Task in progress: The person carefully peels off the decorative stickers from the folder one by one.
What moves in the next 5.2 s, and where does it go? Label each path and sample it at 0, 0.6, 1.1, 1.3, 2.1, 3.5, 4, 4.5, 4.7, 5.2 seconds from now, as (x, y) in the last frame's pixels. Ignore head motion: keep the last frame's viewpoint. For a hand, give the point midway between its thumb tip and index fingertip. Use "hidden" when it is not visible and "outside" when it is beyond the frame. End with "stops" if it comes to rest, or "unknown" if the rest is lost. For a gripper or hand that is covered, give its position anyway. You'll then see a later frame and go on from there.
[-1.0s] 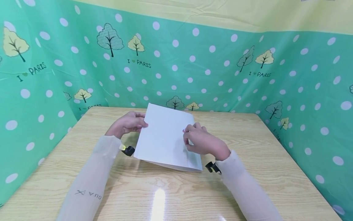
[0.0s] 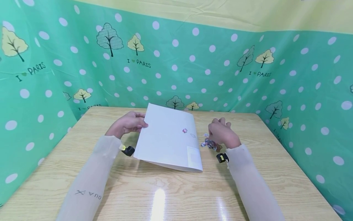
right hand: (209, 139) (212, 143) (211, 142) (206, 140) (185, 132) (183, 133) (183, 133) (183, 131) (183, 131) (185, 128)

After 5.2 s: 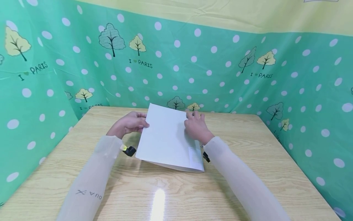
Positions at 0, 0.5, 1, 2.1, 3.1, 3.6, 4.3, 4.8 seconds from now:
right hand: (186, 128) (193, 125) (206, 132) (205, 139) (192, 138) (192, 138) (193, 136) (197, 135)

